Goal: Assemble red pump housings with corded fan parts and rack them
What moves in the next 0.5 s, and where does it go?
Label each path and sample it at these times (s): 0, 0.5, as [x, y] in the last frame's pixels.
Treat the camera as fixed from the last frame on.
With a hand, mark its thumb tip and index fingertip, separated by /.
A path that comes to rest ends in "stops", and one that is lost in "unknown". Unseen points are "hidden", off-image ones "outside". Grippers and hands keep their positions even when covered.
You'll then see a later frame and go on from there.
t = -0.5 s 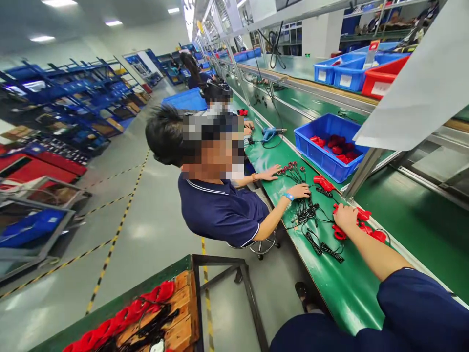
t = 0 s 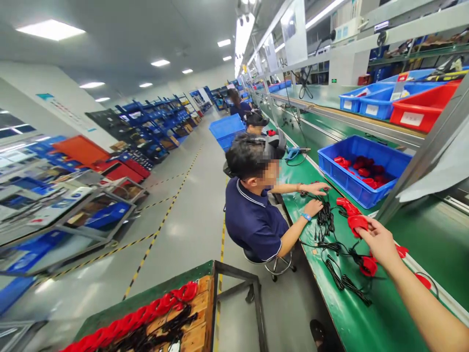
red pump housing with black cord: [358, 224] outside
left hand: [319, 247]/[319, 216] outside
right hand: [355, 228]/[357, 219] outside

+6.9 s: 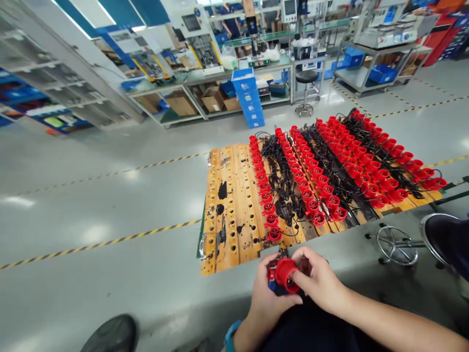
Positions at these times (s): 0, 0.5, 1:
red pump housing with black cord: [286, 275] [294, 266] [250, 245]
left hand: [301, 305]/[278, 255] [299, 303]/[299, 293] [228, 224]/[242, 217]
right hand: [290, 274]/[294, 267] [297, 261]/[294, 258] [257, 241]/[255, 241]

